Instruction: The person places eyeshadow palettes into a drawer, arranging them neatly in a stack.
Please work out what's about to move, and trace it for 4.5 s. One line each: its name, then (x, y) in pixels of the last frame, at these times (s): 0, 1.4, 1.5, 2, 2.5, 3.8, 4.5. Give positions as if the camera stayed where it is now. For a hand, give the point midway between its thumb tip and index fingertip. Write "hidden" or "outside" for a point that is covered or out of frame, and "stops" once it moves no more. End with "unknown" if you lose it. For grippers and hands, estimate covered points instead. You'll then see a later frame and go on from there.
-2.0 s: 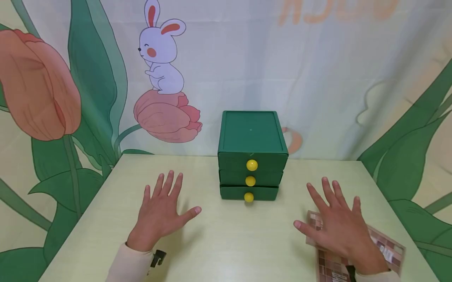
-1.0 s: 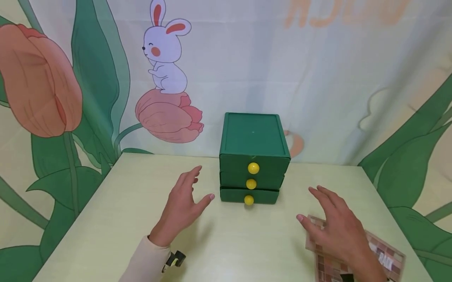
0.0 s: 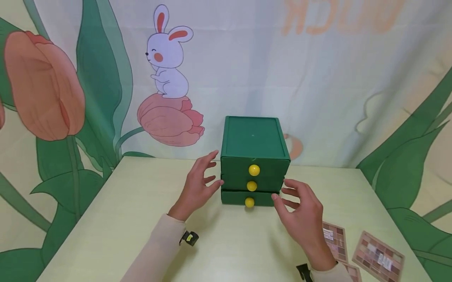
green drawer with yellow knob: (255, 167) (255, 167) (255, 167) (255, 169) (255, 173) (257, 183) (257, 189)
right hand: (275, 185) (250, 167) (250, 167) (250, 171) (251, 178) (251, 198) (251, 211)

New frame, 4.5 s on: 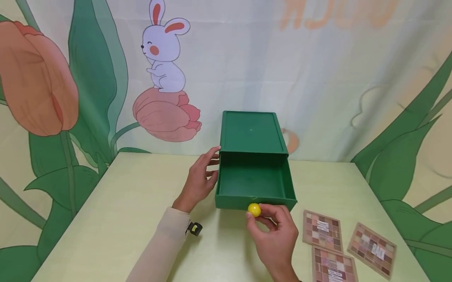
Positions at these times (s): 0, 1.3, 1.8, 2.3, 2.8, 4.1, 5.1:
pink eyeshadow palette: (334, 269) (334, 269) (334, 269) (334, 269) (333, 267) (331, 266) (343, 247)
right hand: (250, 205) (265, 220) (300, 232) (316, 254) (324, 259) (325, 260) (338, 239)

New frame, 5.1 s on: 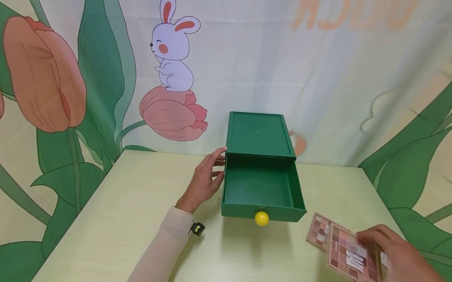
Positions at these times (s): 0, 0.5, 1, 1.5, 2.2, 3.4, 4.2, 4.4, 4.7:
pink eyeshadow palette: (354, 255) (360, 235) (346, 215) (312, 196) (278, 180) (245, 183) (244, 189) stops
right hand: (345, 246) (347, 230) (334, 210) (305, 193) (276, 180) (246, 181) (245, 185) stops

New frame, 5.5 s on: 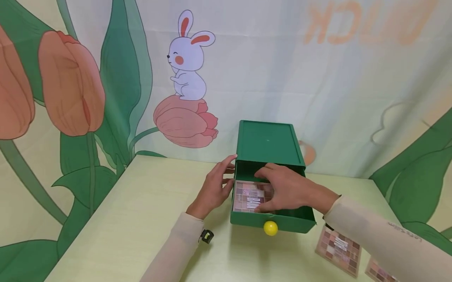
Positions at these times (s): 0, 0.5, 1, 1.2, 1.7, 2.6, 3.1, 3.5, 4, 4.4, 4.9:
beige and brown eyeshadow palette: (339, 250) (339, 250) (339, 250) (339, 250) (339, 250) (339, 250) (337, 247) (337, 246) (337, 247) (336, 247) (341, 234)
right hand: (253, 189) (268, 181) (288, 178) (297, 180) (312, 192) (318, 221) (320, 230) (322, 236) (323, 238) (322, 237) (328, 228)

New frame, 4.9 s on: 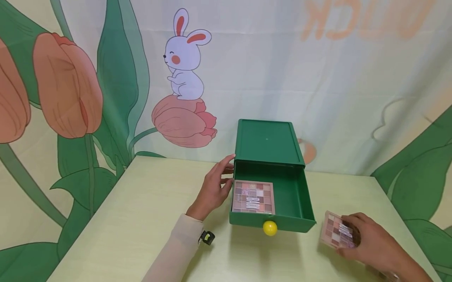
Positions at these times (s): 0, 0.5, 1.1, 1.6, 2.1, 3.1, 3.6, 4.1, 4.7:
beige and brown eyeshadow palette: (342, 233) (346, 227) (348, 214) (349, 200) (335, 192) (297, 181) (278, 181) (261, 186) (253, 193)
right hand: (329, 227) (332, 221) (335, 209) (335, 195) (319, 189) (285, 180) (269, 178) (253, 184) (247, 190)

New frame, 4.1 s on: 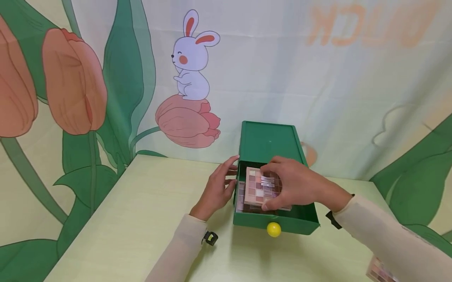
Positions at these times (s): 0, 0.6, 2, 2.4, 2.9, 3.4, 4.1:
beige and brown eyeshadow palette: (266, 187) (257, 194) stops
right hand: (258, 185) (251, 192) (254, 191) (272, 178) (301, 174) (335, 182) (361, 210)

